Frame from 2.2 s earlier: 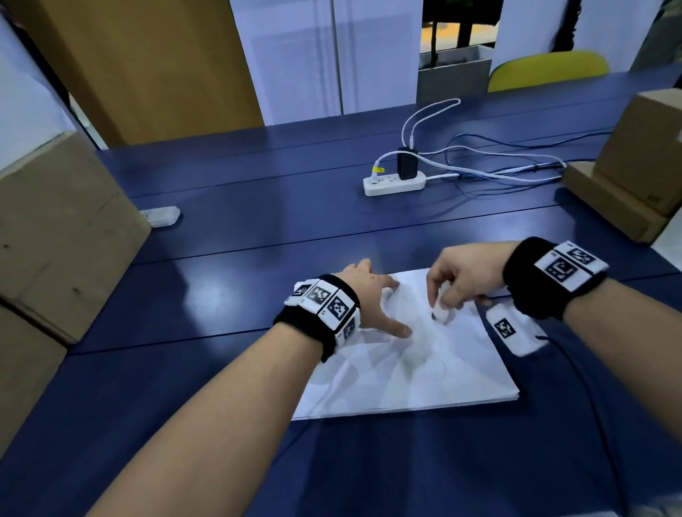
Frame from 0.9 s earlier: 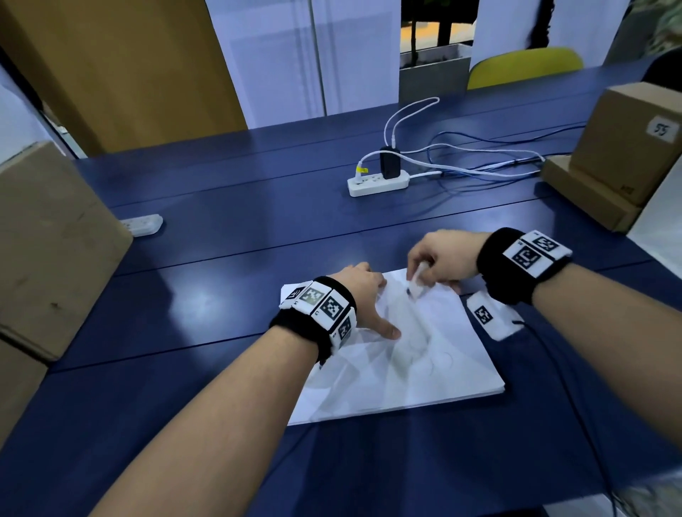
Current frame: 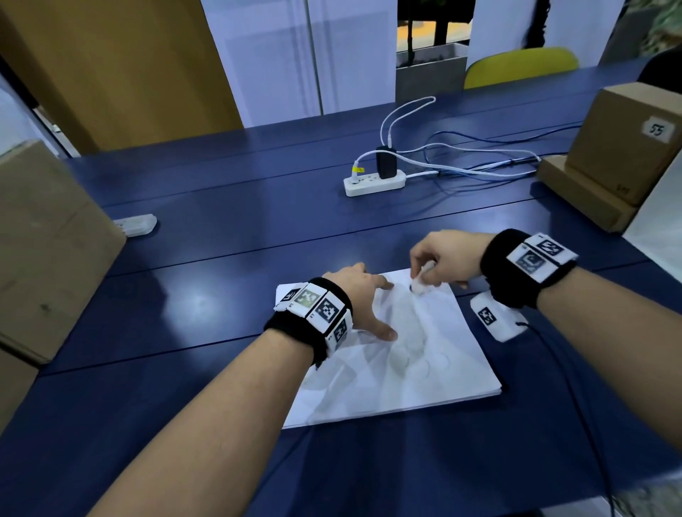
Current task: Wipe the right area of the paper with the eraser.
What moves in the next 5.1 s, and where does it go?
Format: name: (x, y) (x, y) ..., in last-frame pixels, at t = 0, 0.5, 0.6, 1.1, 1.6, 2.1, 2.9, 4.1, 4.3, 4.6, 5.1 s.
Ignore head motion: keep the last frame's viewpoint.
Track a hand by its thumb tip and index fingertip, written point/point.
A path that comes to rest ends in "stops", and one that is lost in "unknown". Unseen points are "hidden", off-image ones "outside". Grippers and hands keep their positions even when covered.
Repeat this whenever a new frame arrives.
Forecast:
small white eraser: (421, 280) (431, 306) (418, 286) (422, 271) (429, 304) (432, 295) (430, 277) (430, 281) (431, 285) (431, 292) (427, 272)
right hand: (423, 284)/(420, 282) (432, 307)/(428, 305) (427, 282)/(420, 285) (424, 273)/(422, 271) (430, 302)/(427, 299) (433, 294)/(428, 293) (432, 281)/(430, 279) (432, 284)/(429, 283) (435, 285)/(430, 285) (436, 289)/(429, 292) (432, 274)/(425, 276)

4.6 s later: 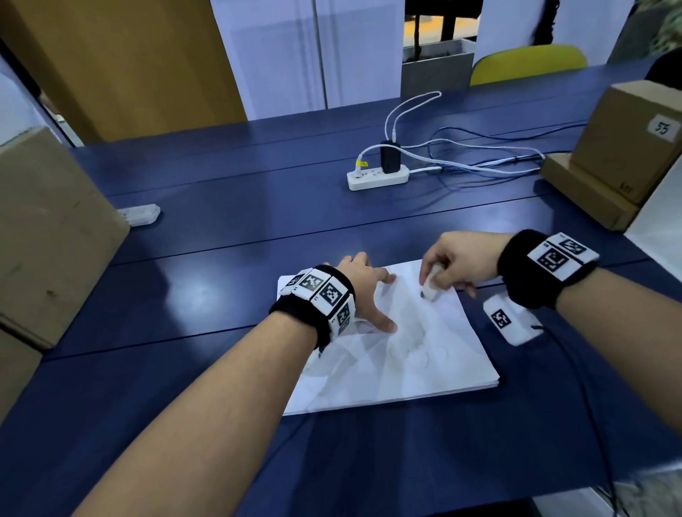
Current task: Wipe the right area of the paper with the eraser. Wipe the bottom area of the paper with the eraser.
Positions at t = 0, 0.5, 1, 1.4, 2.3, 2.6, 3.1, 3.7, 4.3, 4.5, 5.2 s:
small white eraser: (432, 286) (428, 266) (439, 296) (433, 288) (399, 328) (397, 320) (400, 359) (401, 318) (402, 359) (399, 322) (404, 311)
left hand: (398, 331)/(392, 277) (396, 330)/(392, 276) (397, 329)/(391, 275) (396, 330)/(391, 275) (369, 374)/(362, 318) (366, 383)/(346, 346) (367, 382)/(349, 343) stops
right hand: (437, 283)/(430, 286) (433, 268)/(426, 270) (441, 298)/(435, 298) (439, 287)/(433, 291) (403, 324)/(397, 323) (402, 316)/(394, 319) (405, 353)/(395, 355) (408, 314)/(401, 318) (408, 354)/(398, 358) (403, 320)/(399, 323) (405, 313)/(407, 313)

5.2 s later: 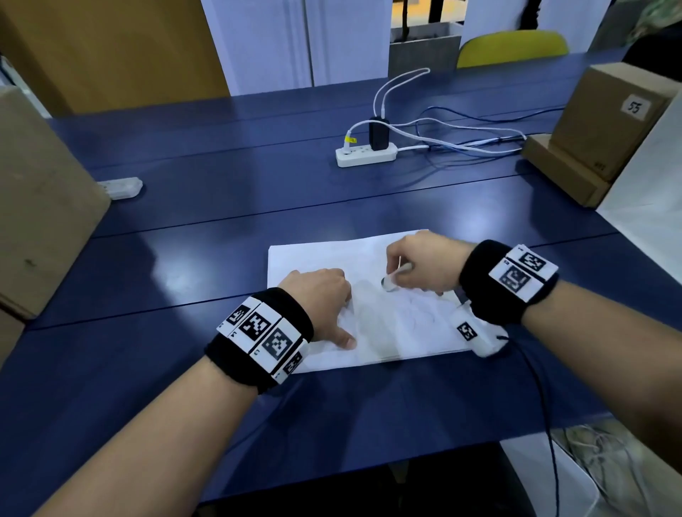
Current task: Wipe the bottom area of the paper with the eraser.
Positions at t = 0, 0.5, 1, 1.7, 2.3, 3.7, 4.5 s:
small white eraser: (393, 278) (393, 326) (399, 282) (395, 288) (405, 318) (401, 307) (405, 313)
left hand: (359, 346)/(342, 309) (358, 344)/(349, 305) (361, 342)/(360, 299) stops
right hand: (394, 280)/(396, 281) (400, 320)/(394, 323) (401, 284)/(401, 283) (400, 286)/(395, 288) (409, 312)/(401, 315) (406, 305)/(400, 308) (408, 311)/(403, 313)

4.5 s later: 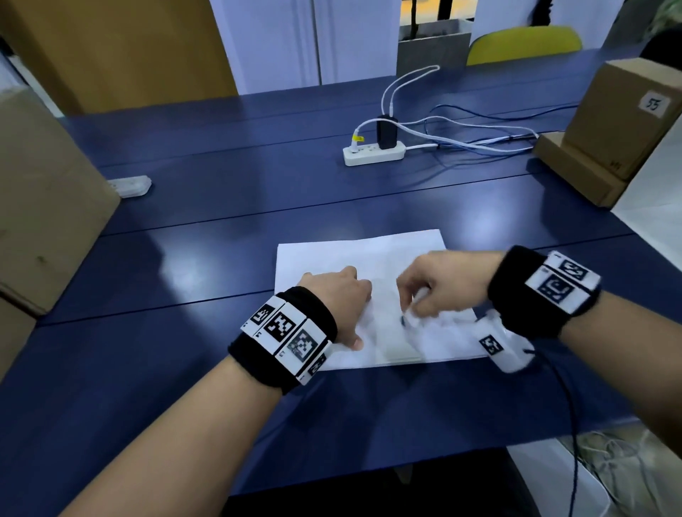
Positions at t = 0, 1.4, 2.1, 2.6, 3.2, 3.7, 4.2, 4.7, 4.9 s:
small white eraser: (412, 313) (417, 281) (415, 307) (418, 275) (426, 336) (417, 283) (423, 283) (432, 335) (425, 275)
left hand: (361, 345)/(362, 300) (388, 345)/(372, 307) (388, 344)/(374, 304) (388, 344)/(374, 301) stops
right hand: (416, 312)/(410, 313) (421, 279)/(415, 280) (419, 305)/(414, 306) (420, 274)/(416, 276) (427, 345)/(419, 343) (420, 284)/(416, 285) (423, 288)/(421, 285) (435, 333)/(427, 335) (422, 279)/(423, 277)

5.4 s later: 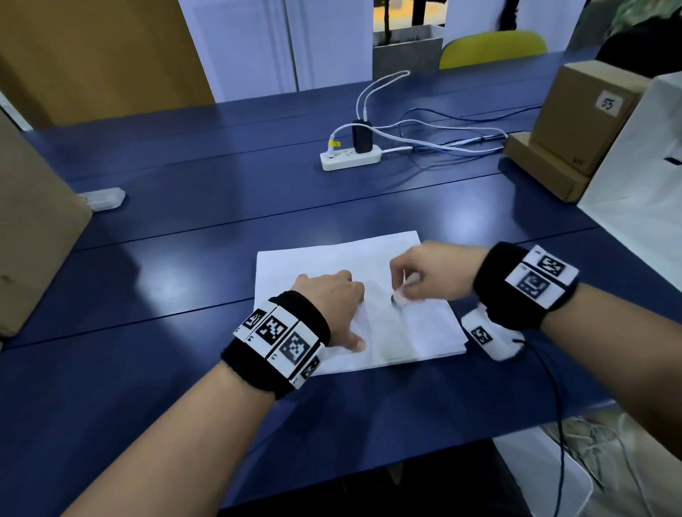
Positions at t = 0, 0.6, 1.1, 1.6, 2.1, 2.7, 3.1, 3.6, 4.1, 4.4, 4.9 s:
small white eraser: (403, 293) (399, 300) (404, 274) (408, 332) (408, 320) (405, 293) (407, 303) (412, 324) (406, 277) (413, 320) (407, 279)
left hand: (367, 347)/(357, 302) (368, 346)/(357, 303) (368, 344)/(358, 302) (366, 346)/(355, 302) (367, 346)/(364, 299) (383, 340)/(370, 301) stops
right hand: (404, 297)/(402, 296) (400, 298)/(398, 298) (400, 279)/(405, 277) (410, 333)/(405, 334) (408, 319)/(401, 321) (408, 296)/(406, 296) (407, 305)/(409, 303) (412, 329)/(407, 328) (407, 281)/(407, 282) (415, 317)/(406, 319) (409, 280)/(403, 283)

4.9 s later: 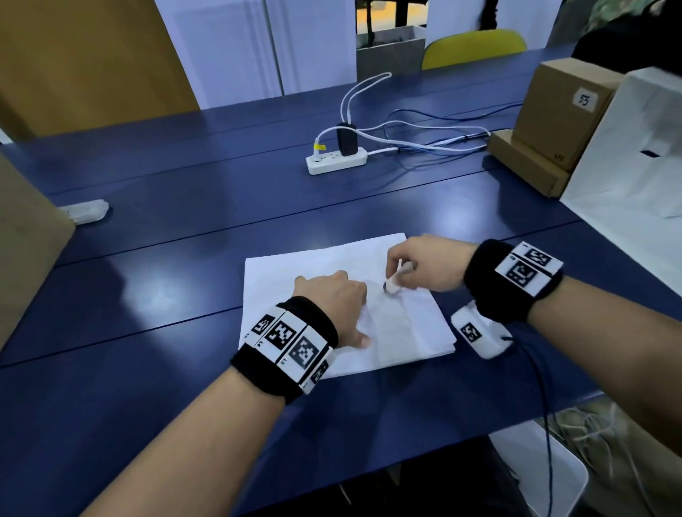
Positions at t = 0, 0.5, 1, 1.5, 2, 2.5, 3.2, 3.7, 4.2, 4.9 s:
small white eraser: (395, 280) (406, 304) (411, 325) (400, 278) (410, 298) (415, 320) (416, 318) (413, 285) (419, 329) (419, 314)
left hand: (372, 342)/(359, 305) (371, 342)/(359, 304) (372, 342)/(359, 303) (373, 342)/(360, 303) (378, 345)/(358, 304) (392, 345)/(359, 305) stops
right hand: (397, 282)/(391, 284) (407, 306)/(404, 305) (413, 327)/(406, 329) (398, 281)/(398, 281) (410, 301)/(408, 299) (412, 326)/(408, 324) (417, 323)/(413, 324) (414, 286)/(411, 286) (423, 334)/(415, 334) (420, 316)/(417, 315)

